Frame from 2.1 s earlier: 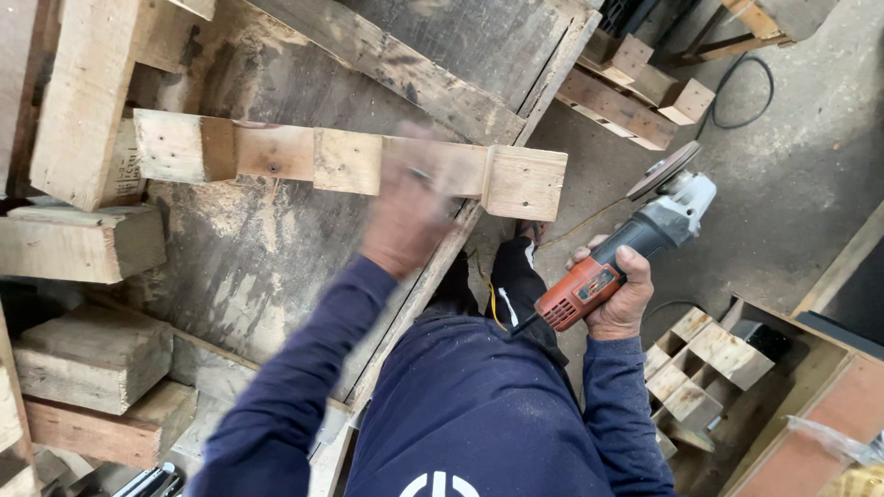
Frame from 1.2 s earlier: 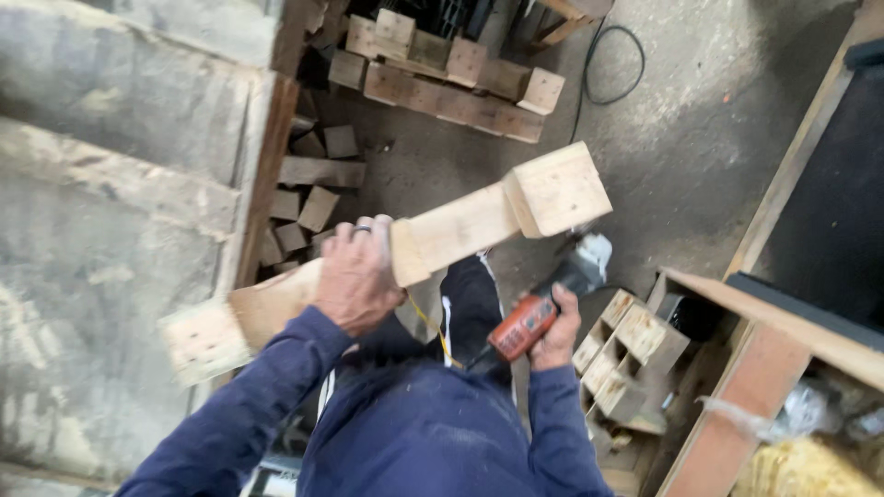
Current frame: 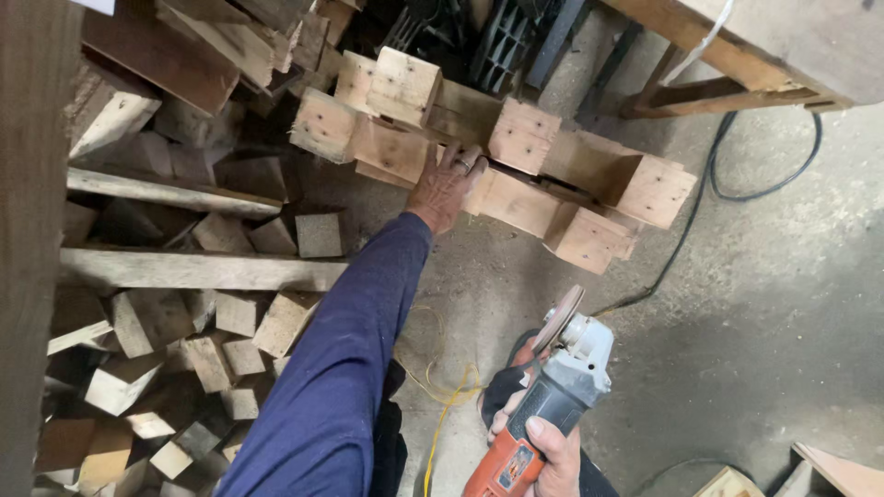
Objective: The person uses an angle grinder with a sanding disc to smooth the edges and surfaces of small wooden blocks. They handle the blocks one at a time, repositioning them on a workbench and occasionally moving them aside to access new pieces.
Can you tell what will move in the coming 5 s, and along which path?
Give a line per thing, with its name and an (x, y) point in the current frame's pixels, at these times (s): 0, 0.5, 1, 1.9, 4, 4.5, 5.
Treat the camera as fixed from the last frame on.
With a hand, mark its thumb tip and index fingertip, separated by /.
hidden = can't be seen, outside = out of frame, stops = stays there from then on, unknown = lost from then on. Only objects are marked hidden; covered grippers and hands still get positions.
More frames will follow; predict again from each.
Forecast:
orange and grey angle grinder: (547, 403) (545, 389) (553, 392) outside outside outside outside
left hand: (454, 203)/(482, 154) (457, 179)/(479, 151) (478, 215)/(484, 167) outside unknown
right hand: (536, 410)/(522, 378) (531, 403)/(510, 379) (546, 403)/(524, 379) outside outside outside outside/(90, 484)

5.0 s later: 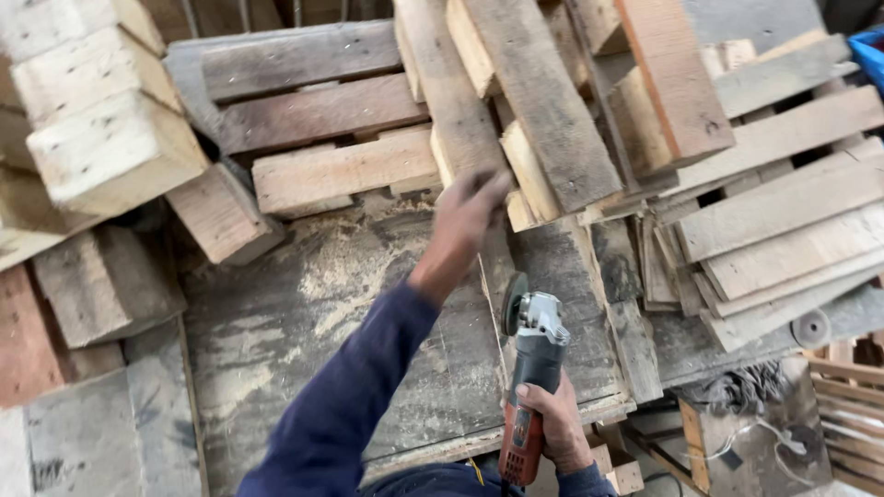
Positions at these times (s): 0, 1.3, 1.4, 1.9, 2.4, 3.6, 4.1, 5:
orange and grey angle grinder: (535, 376) (562, 339) (555, 339) (537, 376) (533, 405) (490, 399) (502, 386) (487, 374)
weathered wooden plank with three blocks: (450, 76) (351, 197) (328, 252) (317, 330) (272, 369) (366, 372) (365, 352) (360, 335)
left hand: (498, 182)/(491, 172) (329, 271)/(330, 288) (309, 328)/(307, 344) (307, 435)/(319, 439) (342, 410)/(352, 392) (328, 410)/(328, 354) (329, 400)/(305, 346) (359, 388)/(314, 338)
right hand: (524, 386)/(526, 365) (553, 349)/(550, 332) (548, 352)/(547, 334) (530, 394)/(528, 363) (528, 435)/(524, 396) (474, 414)/(477, 400) (488, 401)/(492, 382) (474, 392)/(482, 368)

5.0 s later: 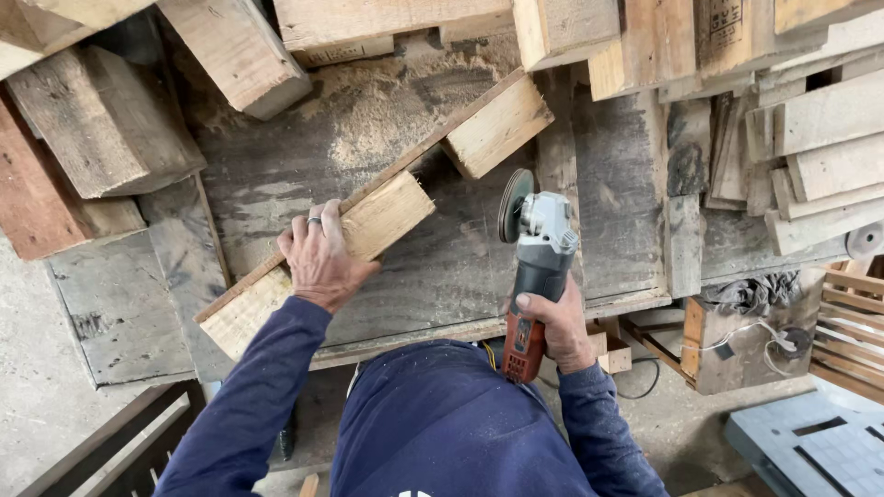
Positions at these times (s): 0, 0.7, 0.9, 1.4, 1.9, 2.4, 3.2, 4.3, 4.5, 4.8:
orange and grey angle grinder: (537, 279) (570, 282) (576, 294) (508, 259) (505, 267) (596, 251) (520, 286) (359, 281) (355, 313) (320, 333)
weathered wooden plank with three blocks: (383, 210) (400, 251) (393, 255) (436, 206) (450, 220) (399, 224) (417, 209) stops
left hand: (378, 268)/(332, 205) (389, 306)/(360, 241) (389, 304)/(353, 236) (405, 261)/(374, 199) (414, 277)/(384, 220) (417, 268)/(349, 223) (546, 298)/(539, 278) (401, 384)/(341, 329) (353, 341)/(364, 304) (322, 326)/(334, 305)
right hand: (522, 297)/(527, 270) (554, 299)/(557, 278) (562, 305)/(563, 287) (503, 282)/(498, 256) (498, 295)/(495, 257) (583, 280)/(579, 250) (531, 345)/(525, 280) (357, 338)/(364, 270) (369, 370)/(365, 285) (349, 387)/(326, 298)

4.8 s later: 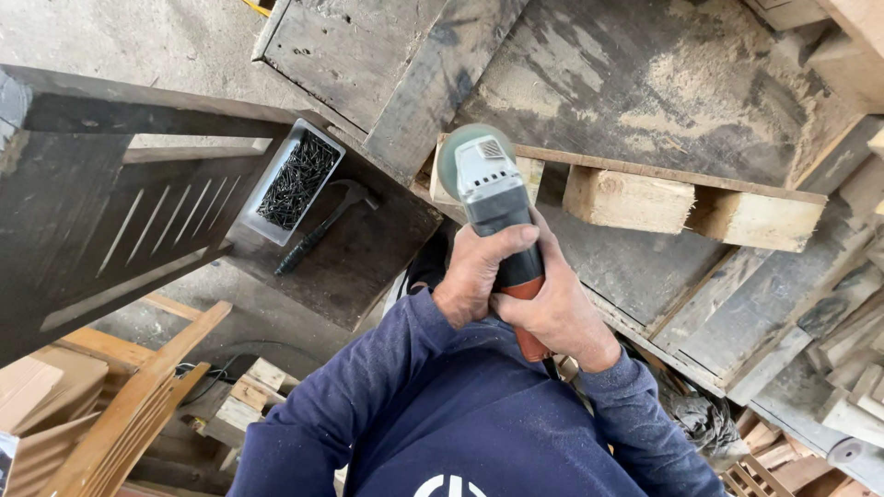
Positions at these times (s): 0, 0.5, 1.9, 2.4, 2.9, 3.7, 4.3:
orange and grey angle grinder: (503, 232) (495, 226) (474, 207) (551, 225) (630, 241) (630, 250) (650, 263)
left hand: (528, 232)/(527, 218) (517, 222)/(520, 209) (499, 202)/(506, 197) (575, 221)/(575, 215) (658, 239)/(653, 234) (666, 250)/(658, 245) (688, 265)/(683, 259)
right hand: (499, 302)/(531, 206) (494, 293)/(524, 198) (482, 276)/(518, 186) (542, 285)/(581, 205) (617, 301)/(654, 228) (629, 315)/(660, 239) (636, 324)/(662, 264)

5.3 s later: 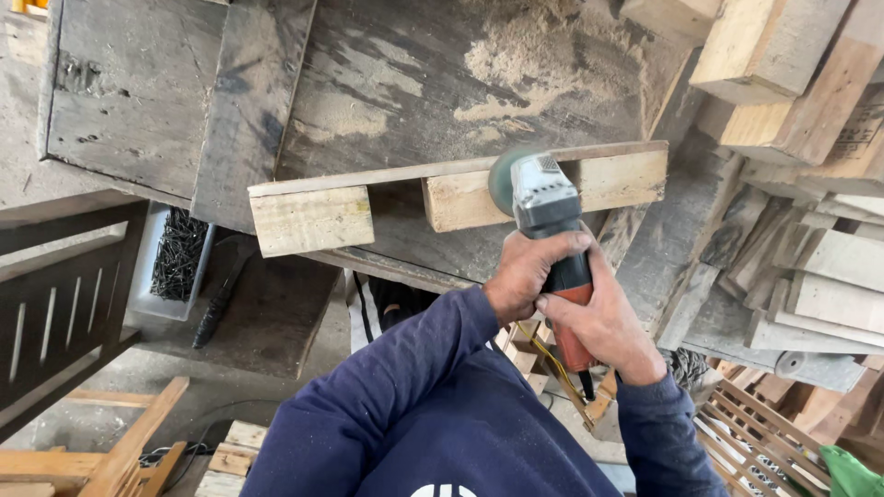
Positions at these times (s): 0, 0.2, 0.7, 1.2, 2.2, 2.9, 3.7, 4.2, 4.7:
orange and grey angle grinder: (555, 242) (541, 274) (516, 294) (538, 288) (391, 316) (364, 330) (466, 307) (350, 296) (413, 297)
left hand: (580, 249)/(581, 244) (564, 276)/(564, 267) (541, 296)/(539, 283) (562, 296)/(558, 280) (412, 313)/(413, 292) (382, 329)/(386, 305) (485, 313)/(485, 292) (370, 293)/(379, 272) (433, 300)/(436, 282)
right hand: (545, 309)/(569, 245) (531, 338)/(555, 268) (515, 356)/(542, 271) (524, 354)/(558, 272) (415, 383)/(409, 284) (397, 394)/(386, 295) (466, 376)/(487, 284) (375, 370)/(370, 266) (429, 367)/(438, 270)

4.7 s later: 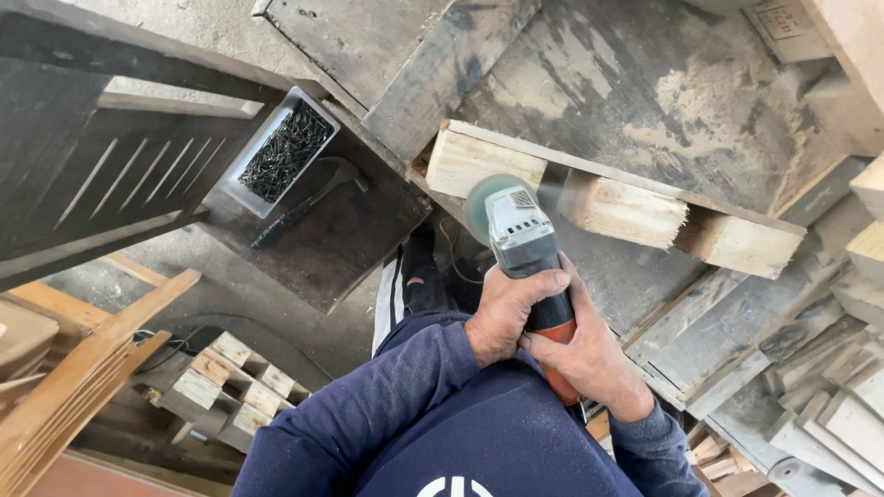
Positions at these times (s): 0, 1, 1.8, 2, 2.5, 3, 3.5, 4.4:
orange and grey angle grinder: (530, 269) (482, 194) (532, 222) (545, 231) (579, 247) (502, 214) (509, 230) (556, 264)
left hand: (559, 278)/(556, 265) (507, 196)/(509, 188) (559, 227)/(557, 217) (575, 235)/(570, 226) (604, 258)/(599, 247) (526, 220)/(528, 213) (535, 236)/(533, 226) (590, 276)/(588, 269)
right hand: (525, 341)/(559, 254) (480, 272)/(512, 176) (519, 293)/(561, 207) (531, 298)/(574, 217) (550, 311)/(604, 239) (494, 291)/(532, 198) (502, 303)/(537, 215) (541, 334)/(584, 265)

